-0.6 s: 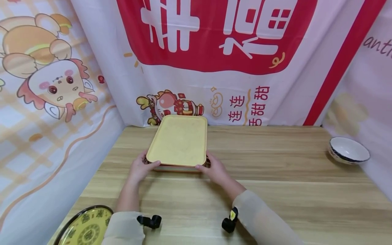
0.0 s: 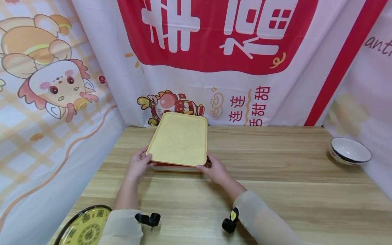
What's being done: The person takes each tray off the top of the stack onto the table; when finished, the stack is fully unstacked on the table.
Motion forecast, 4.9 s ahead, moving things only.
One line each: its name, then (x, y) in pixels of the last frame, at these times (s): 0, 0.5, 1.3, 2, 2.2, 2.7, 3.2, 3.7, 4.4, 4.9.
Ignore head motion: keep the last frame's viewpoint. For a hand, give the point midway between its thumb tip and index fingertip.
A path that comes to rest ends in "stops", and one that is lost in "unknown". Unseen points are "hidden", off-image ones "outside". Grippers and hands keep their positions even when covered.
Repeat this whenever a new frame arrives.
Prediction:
yellow tray: (179, 138) (169, 126) (122, 139) (124, 145) (126, 146) (128, 149) (128, 153) stops
left hand: (147, 151) (133, 142) (82, 152) (83, 156) (85, 159) (88, 165) unknown

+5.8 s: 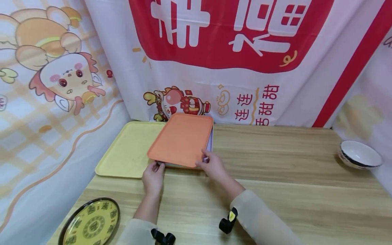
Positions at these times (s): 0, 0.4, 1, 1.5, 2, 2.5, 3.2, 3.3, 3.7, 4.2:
orange tray: (183, 140) (182, 139) (187, 139) (200, 130) (232, 125) (249, 136) (240, 143) stops
right hand: (197, 155) (196, 161) (207, 152) (225, 144) (259, 141) (277, 150) (267, 155) (266, 156) (264, 159) (264, 159)

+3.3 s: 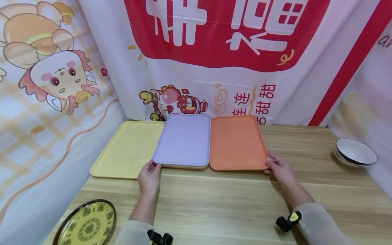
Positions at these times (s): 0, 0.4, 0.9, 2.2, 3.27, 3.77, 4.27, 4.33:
purple tray: (184, 140) (184, 140) (184, 140) (183, 139) (188, 133) (216, 126) (261, 131) (267, 131)
right hand: (263, 155) (261, 158) (261, 158) (203, 154) (210, 145) (243, 139) (291, 146) (298, 147)

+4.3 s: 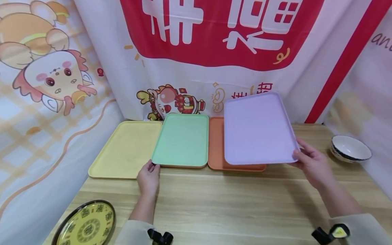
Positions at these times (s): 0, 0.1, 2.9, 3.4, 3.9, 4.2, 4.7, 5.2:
purple tray: (258, 129) (265, 129) hidden (286, 147) stops

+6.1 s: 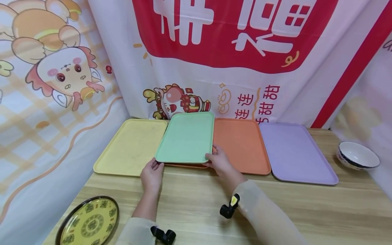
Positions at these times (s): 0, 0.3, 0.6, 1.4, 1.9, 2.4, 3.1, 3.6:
green tray: (187, 137) (191, 133) (206, 129) (249, 137) (254, 158) (256, 186) (243, 204) (241, 208)
right hand: (206, 148) (212, 145) (230, 142) (283, 141) (294, 147) (287, 159) (269, 171) (265, 173)

